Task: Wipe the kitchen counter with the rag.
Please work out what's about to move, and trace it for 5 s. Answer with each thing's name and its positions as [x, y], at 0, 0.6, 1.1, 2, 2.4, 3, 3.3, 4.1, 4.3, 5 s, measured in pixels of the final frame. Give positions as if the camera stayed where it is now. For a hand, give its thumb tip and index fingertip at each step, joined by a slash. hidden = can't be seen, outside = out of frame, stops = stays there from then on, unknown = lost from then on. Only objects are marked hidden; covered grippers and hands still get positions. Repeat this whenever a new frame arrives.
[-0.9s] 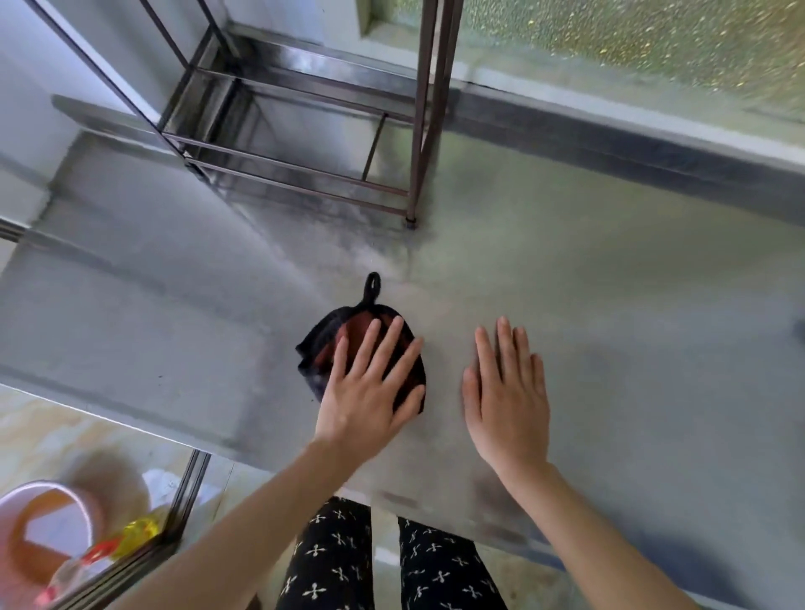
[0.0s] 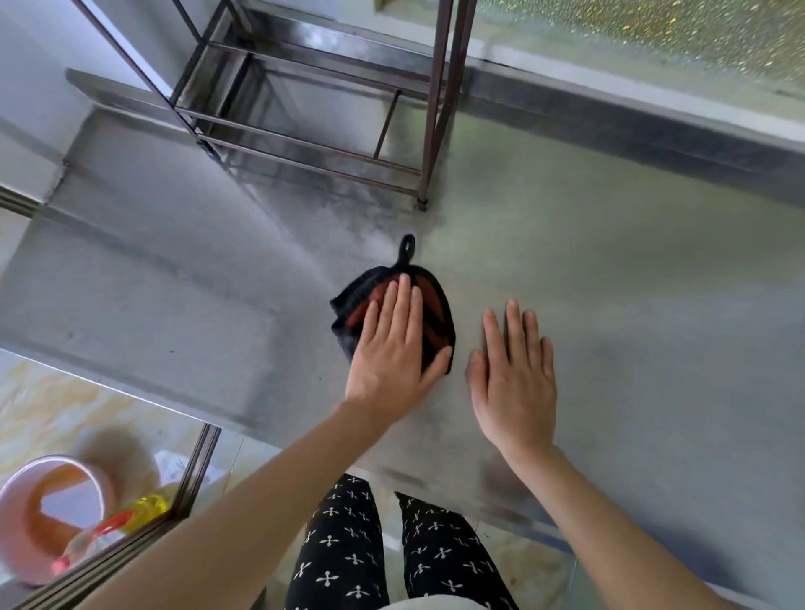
black and red rag: [396, 319] [318, 385] [253, 381] [49, 311] [39, 265] [105, 193] [161, 263] [164, 175] [145, 161] [170, 220]
left hand: [444, 344]/[408, 288] [366, 404]/[324, 350] [308, 389]/[261, 347] [106, 315]/[66, 278] [85, 274]/[58, 234] [150, 213]/[121, 164] [184, 304]/[195, 249] [205, 210]/[197, 149] [187, 190]/[173, 135] [221, 233]/[170, 189]
right hand: [482, 350]/[494, 314] [483, 350]/[494, 314] [405, 363]/[418, 320] [306, 359]/[338, 327] [249, 325]/[287, 291] [259, 326]/[297, 299] [258, 325]/[297, 298] [272, 340]/[291, 308] [271, 340]/[292, 309] [280, 339]/[299, 312]

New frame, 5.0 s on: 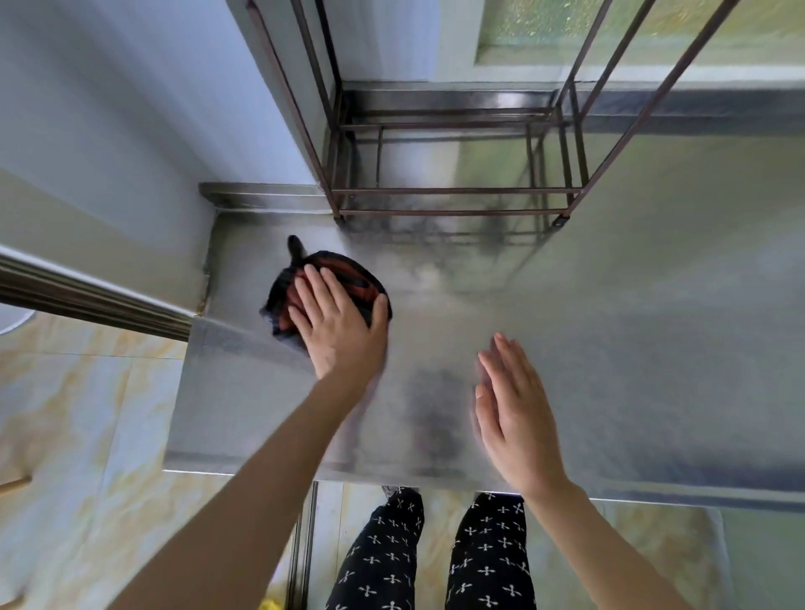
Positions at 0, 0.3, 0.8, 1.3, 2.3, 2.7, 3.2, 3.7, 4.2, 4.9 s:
black and red rag: [327, 298] [500, 312] [529, 326] [519, 371] [448, 374] [569, 423] [355, 477] outside hidden hidden
left hand: [379, 297]/[319, 269] [554, 342]/[514, 283] [384, 365]/[370, 324] [375, 370]/[364, 329] [342, 402]/[333, 360] [328, 416]/[329, 376] [284, 512]/[319, 512] outside unknown
right hand: [483, 382]/[482, 352] [610, 388]/[607, 364] [463, 329]/[477, 289] [463, 365]/[491, 328] [405, 389]/[416, 348] [523, 417]/[546, 381] [350, 497]/[347, 466] outside unknown

